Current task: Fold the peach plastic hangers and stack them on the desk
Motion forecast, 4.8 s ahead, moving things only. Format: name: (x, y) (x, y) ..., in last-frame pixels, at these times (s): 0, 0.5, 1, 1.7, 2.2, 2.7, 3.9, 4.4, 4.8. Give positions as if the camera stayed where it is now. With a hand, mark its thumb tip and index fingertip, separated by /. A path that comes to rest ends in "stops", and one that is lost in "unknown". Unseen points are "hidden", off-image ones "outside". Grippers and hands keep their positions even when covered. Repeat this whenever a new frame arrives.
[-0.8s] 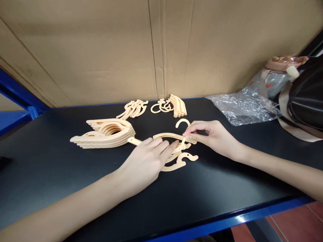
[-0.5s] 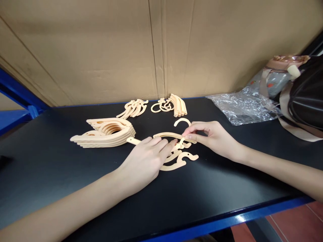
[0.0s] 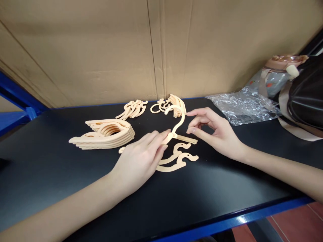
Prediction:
peach hanger hook with attached arm: (170, 137) (159, 137) (157, 138) (159, 148) (157, 147) (155, 146) (160, 149) stops
curved peach hanger arm: (179, 137) (177, 136) (178, 136) (180, 130) (183, 145) (180, 135) (183, 136) (181, 136) (181, 140)
left hand: (165, 145)/(169, 133) (167, 141)/(163, 132) (166, 140)/(162, 138) (169, 140)/(164, 146) (167, 137)/(165, 143) (166, 133)/(165, 141) (170, 140)/(172, 141) (169, 141)/(172, 141) (171, 142)/(169, 145)
right hand: (190, 132)/(185, 119) (188, 135)/(183, 134) (189, 131)/(185, 130) (190, 129)/(191, 134) (187, 133)/(192, 136) (188, 135)/(188, 135) (187, 137)/(191, 134) (188, 133)/(185, 132) (187, 138)/(186, 136)

